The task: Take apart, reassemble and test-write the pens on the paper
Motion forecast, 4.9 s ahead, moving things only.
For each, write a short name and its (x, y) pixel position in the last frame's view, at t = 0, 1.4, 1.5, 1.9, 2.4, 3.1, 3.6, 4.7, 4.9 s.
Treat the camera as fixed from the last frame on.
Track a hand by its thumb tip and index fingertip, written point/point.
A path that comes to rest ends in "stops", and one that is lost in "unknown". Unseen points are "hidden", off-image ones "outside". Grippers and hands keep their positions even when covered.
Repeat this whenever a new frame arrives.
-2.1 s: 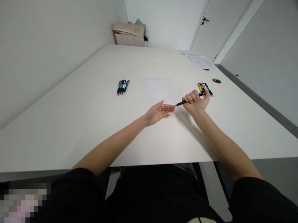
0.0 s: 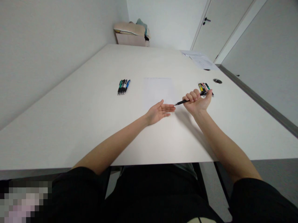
black click pen: (190, 99) (185, 99) (186, 99) (188, 105) (191, 102) (192, 101) (182, 87) (171, 82) (171, 82)
white sheet of paper: (159, 92) (159, 92) (159, 92) (159, 92) (159, 92) (165, 109) stops
left hand: (164, 99)/(173, 107) (172, 109)/(170, 108) (171, 108)/(169, 108) (171, 110)/(170, 111) (155, 99)/(157, 96) (161, 127)/(163, 115) stops
right hand: (213, 85)/(199, 98) (188, 89)/(188, 98) (177, 98)/(180, 99) (170, 106)/(173, 108) (176, 101)/(181, 104) (178, 98)/(182, 101) (168, 90)/(172, 91) (163, 87)/(164, 88) (163, 87)/(164, 88)

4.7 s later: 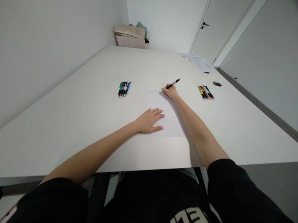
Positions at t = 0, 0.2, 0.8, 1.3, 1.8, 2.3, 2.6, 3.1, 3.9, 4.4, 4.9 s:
black click pen: (172, 85) (172, 85) (172, 85) (173, 85) (172, 85) (172, 84) (173, 84) (172, 84) (175, 84) (184, 85) (187, 105)
white sheet of paper: (165, 111) (165, 111) (165, 111) (165, 111) (165, 111) (165, 111) (165, 111) (165, 111) (166, 111) (164, 102) (162, 97)
right hand: (164, 89)/(165, 91) (164, 89)/(165, 91) (164, 89)/(165, 91) (165, 89)/(166, 90) (165, 89)/(165, 90) (165, 89)/(166, 90) (165, 89)/(166, 90) (165, 89)/(166, 89) (166, 88)/(168, 89) (170, 87)/(176, 88) (173, 104)/(177, 106)

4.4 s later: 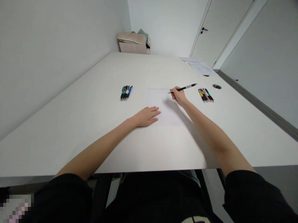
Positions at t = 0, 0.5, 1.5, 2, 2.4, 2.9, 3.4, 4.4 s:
black click pen: (183, 89) (186, 108) (181, 108) (184, 107) (185, 106) (186, 105) (178, 100) (198, 94)
left hand: (157, 119)/(160, 113) (157, 111)/(160, 107) (167, 117)/(167, 118) (166, 112)/(167, 112) (162, 108)/(169, 113) (163, 108)/(169, 113) (168, 114)/(168, 116) (167, 113)/(169, 116)
right hand: (170, 90)/(175, 91) (173, 107)/(177, 108) (201, 94)/(185, 102) (202, 94)/(193, 106) (204, 93)/(195, 106) (208, 92)/(194, 105) (169, 111)/(168, 101) (198, 100)/(199, 99)

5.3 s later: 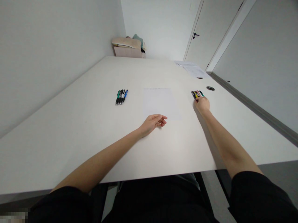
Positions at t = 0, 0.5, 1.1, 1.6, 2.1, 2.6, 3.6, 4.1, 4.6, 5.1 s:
blue pen with black grip: (125, 96) (125, 96) (125, 96) (125, 96) (129, 99) (135, 103) (164, 114) (164, 115) (168, 116) (168, 115)
left hand: (164, 116)/(166, 120) (165, 120)/(163, 124) (139, 105)/(139, 108) (124, 100)/(121, 99) (126, 100)/(125, 101) (132, 106)/(130, 105) (156, 117)/(157, 115) (156, 116)/(155, 114) (157, 117)/(157, 115) (157, 117)/(157, 116)
right hand: (197, 101)/(196, 100) (176, 109)/(175, 111) (174, 114)/(174, 115) (174, 113)/(174, 115) (174, 113)/(174, 115) (174, 113)/(174, 115) (173, 111)/(174, 112) (173, 113)/(172, 114) (166, 117)/(164, 114) (165, 116)/(164, 114)

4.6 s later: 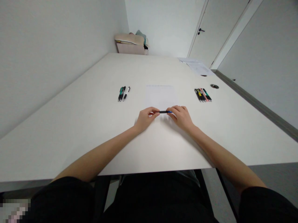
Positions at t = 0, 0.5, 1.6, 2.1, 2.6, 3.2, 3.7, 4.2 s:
blue pen with black grip: (169, 112) (170, 112) (169, 112) (169, 113) (170, 112) (171, 112) (173, 112) (175, 115)
left hand: (159, 114)/(159, 112) (159, 113)/(159, 112) (156, 112)/(157, 109) (156, 111)/(155, 117) (157, 114)/(157, 113) (155, 110)/(154, 116) (155, 110)/(154, 113) (159, 115)/(159, 114)

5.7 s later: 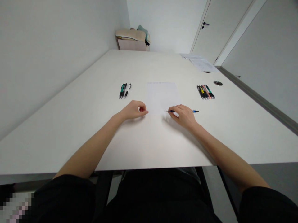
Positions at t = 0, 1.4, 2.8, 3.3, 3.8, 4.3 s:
left hand: (147, 112)/(144, 113) (149, 108)/(149, 110) (145, 117)/(147, 114) (161, 116)/(160, 113) (159, 113)/(158, 113) (157, 114)/(157, 113)

